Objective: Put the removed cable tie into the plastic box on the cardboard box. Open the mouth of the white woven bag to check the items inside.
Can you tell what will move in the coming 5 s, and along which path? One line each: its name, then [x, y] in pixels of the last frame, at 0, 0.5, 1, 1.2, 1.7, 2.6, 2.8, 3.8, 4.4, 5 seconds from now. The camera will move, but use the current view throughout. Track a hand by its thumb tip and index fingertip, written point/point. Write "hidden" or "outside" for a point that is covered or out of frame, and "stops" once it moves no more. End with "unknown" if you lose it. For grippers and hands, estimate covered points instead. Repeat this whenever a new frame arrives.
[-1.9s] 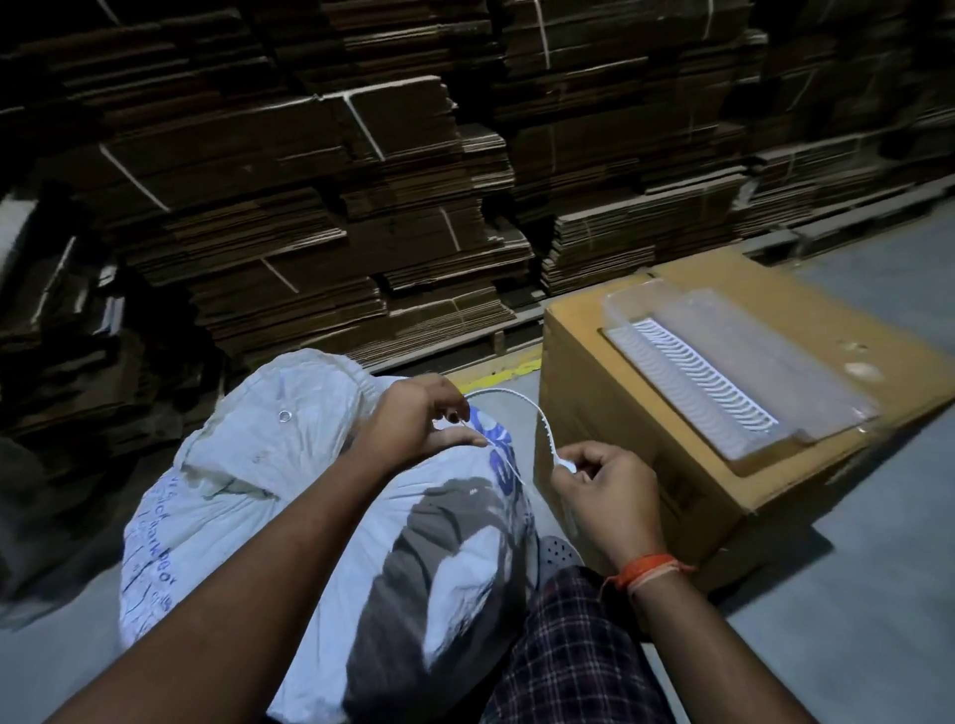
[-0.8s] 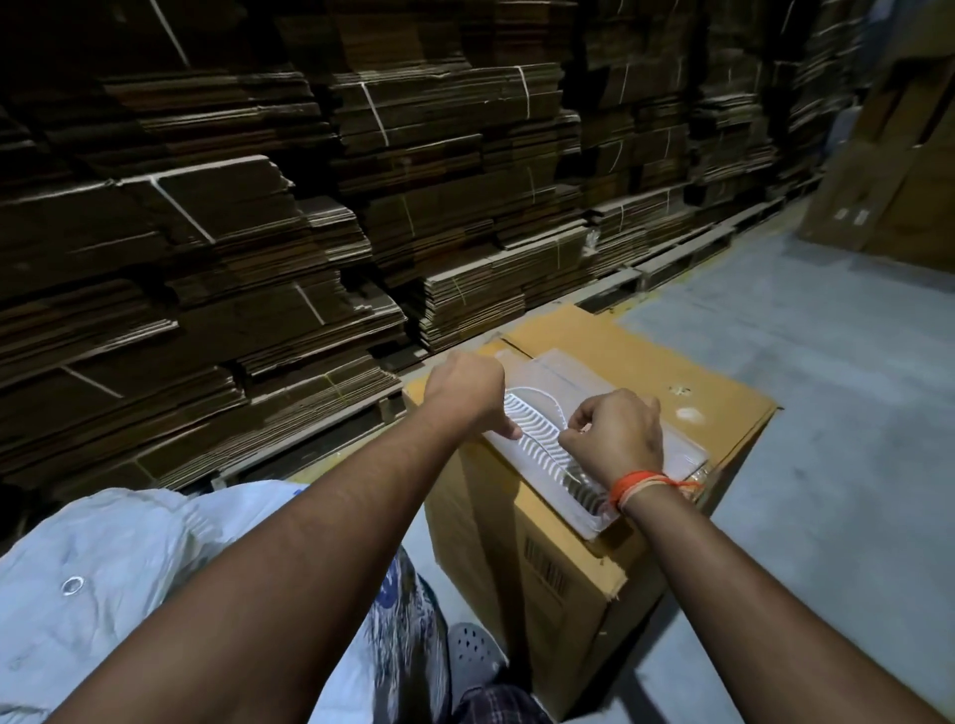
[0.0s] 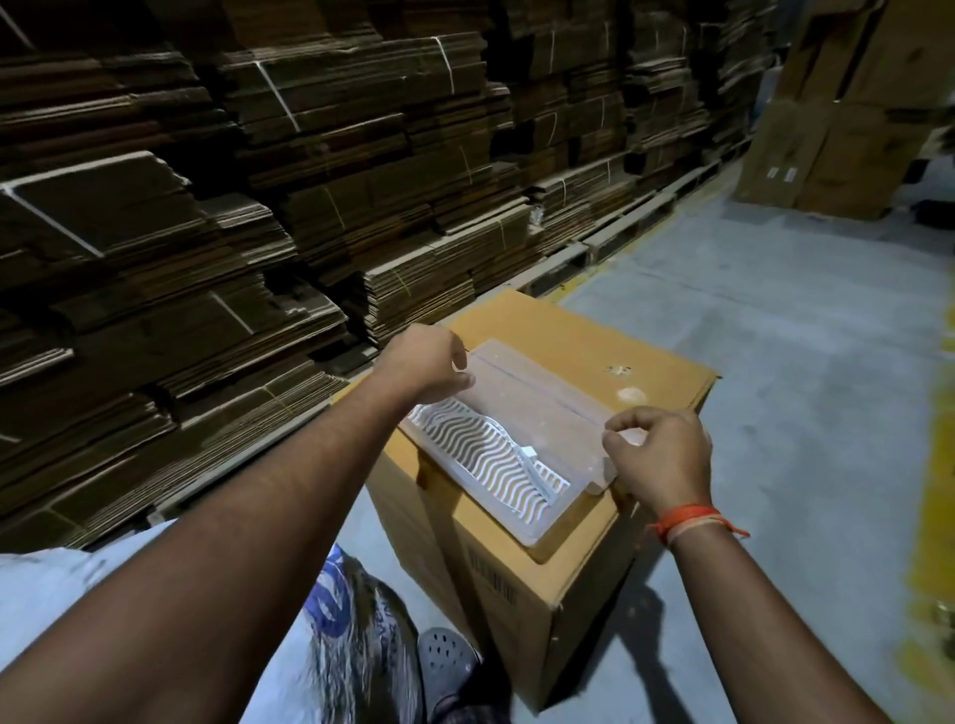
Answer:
translucent plastic lid: [543, 406] [558, 410] [563, 401] [569, 375] [521, 376] [485, 432] [491, 435] [495, 432] [496, 437] [480, 407]
left hand: [476, 377]/[459, 367] [486, 375]/[468, 372] [509, 349]/[485, 353] [506, 273]/[467, 294] [424, 308]/[418, 314] [381, 382]/[380, 384] [385, 386]/[385, 388] [416, 357]/[423, 350] [411, 359]/[418, 352] outside
right hand: [607, 435]/[604, 436] [608, 455]/[618, 447] [632, 457]/[633, 446] [653, 438]/[654, 437] [615, 445]/[621, 413] [512, 529]/[521, 502] [536, 517]/[544, 504] [595, 441]/[598, 432] [590, 452]/[594, 442] [192, 695]/[153, 705]

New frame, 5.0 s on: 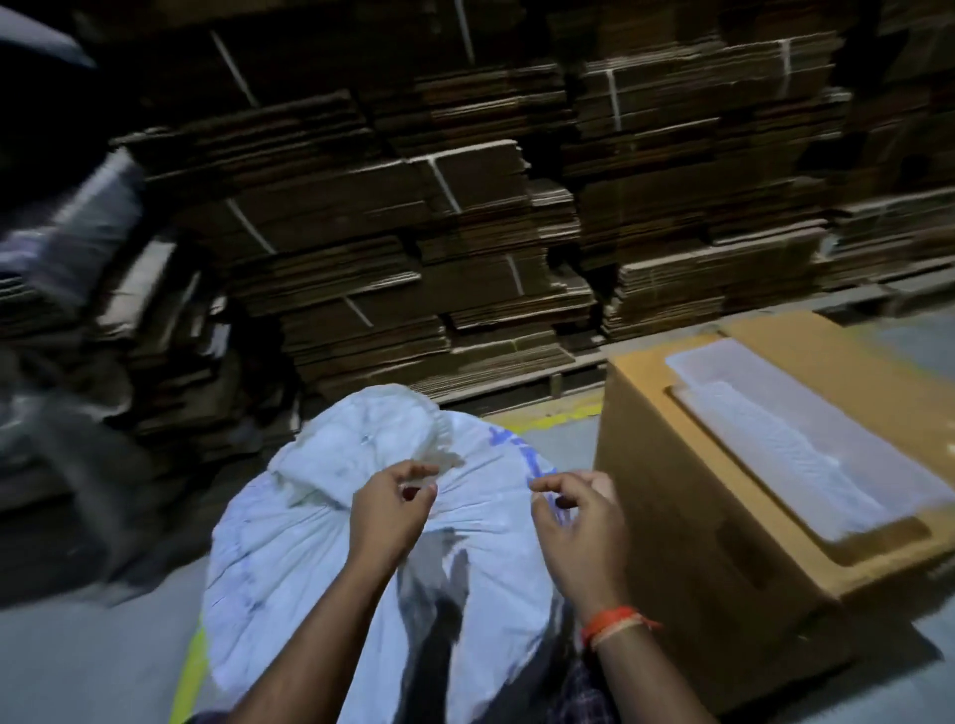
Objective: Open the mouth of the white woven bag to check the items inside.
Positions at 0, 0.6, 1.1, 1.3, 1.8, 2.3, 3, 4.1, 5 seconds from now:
white woven bag: [391, 545] [391, 545] [385, 526] [387, 524] [393, 530] [401, 561] [400, 565] [382, 569] [389, 565]
left hand: [432, 487]/[440, 476] [311, 488]/[310, 471] [302, 487]/[306, 473] [307, 476]/[296, 468] [345, 510]/[341, 490] [341, 605]/[342, 588] [347, 646]/[349, 619] [272, 592]/[269, 596] [246, 623]/[250, 572]
right hand: [539, 502]/[529, 492] [406, 490]/[396, 486] [391, 459]/[382, 454] [415, 433]/[416, 429] [386, 486]/[389, 467] [442, 559]/[441, 547] [457, 580]/[453, 586] [391, 491]/[401, 517] [457, 655]/[459, 590]

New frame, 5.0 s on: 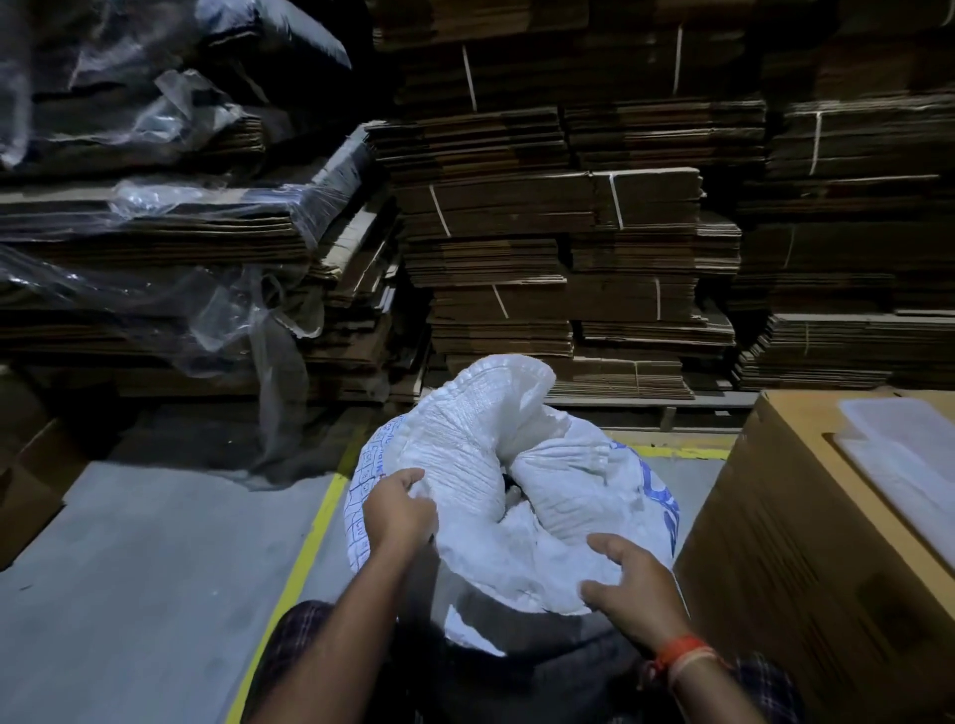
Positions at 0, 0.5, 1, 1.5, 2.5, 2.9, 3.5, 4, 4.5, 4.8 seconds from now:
white woven bag: [510, 515] [508, 533] [508, 519] [507, 519] [501, 509] [510, 500] [514, 504] [516, 502] [511, 498] [505, 495]
left hand: [416, 510]/[419, 474] [409, 592]/[400, 564] [448, 452]/[447, 427] [462, 484]/[480, 457] [424, 418]/[422, 404] [501, 431]/[497, 405] [467, 404]/[482, 396] [448, 396]/[451, 395] [456, 396]/[458, 385] [451, 425]/[436, 408]
right hand: [583, 595]/[587, 546] [585, 623]/[587, 593] [566, 461]/[548, 448] [538, 497]/[532, 482] [596, 450]/[604, 444] [542, 492]/[562, 465] [569, 501]/[570, 490] [603, 523]/[592, 510] [579, 515]/[579, 505] [571, 455]/[566, 439]

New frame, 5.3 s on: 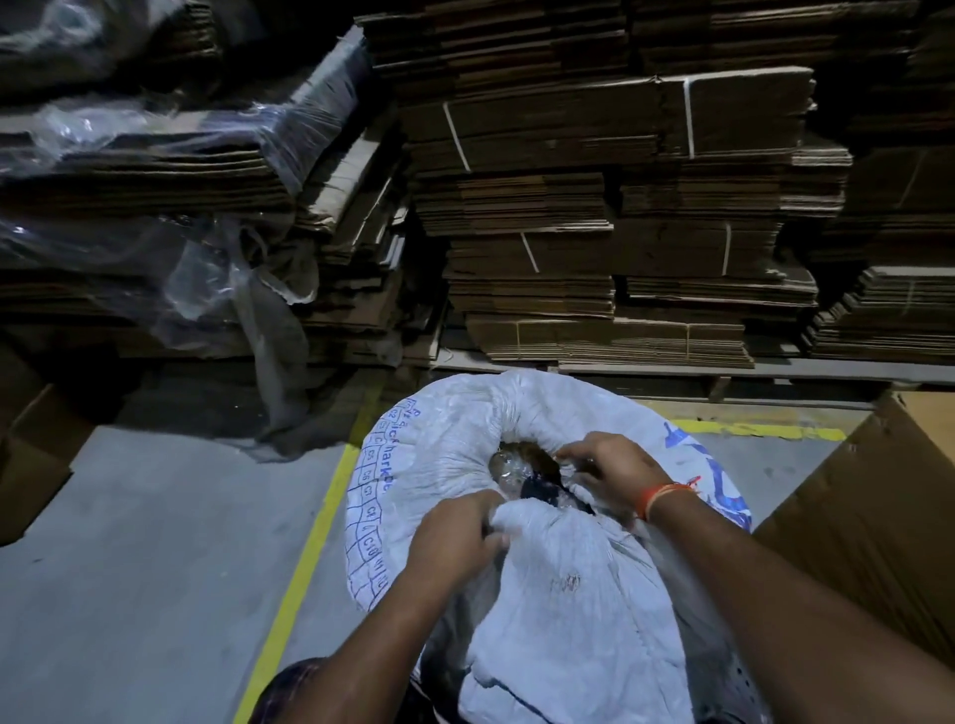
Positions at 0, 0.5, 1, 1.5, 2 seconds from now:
left hand: [503, 536]/[504, 512] [405, 554]/[390, 553] [413, 463]/[410, 447] [427, 463]/[446, 453] [414, 460]/[426, 433]
right hand: [576, 475]/[556, 453] [656, 445]/[639, 431] [629, 442]/[629, 424] [613, 534]/[612, 510] [634, 548]/[636, 531]

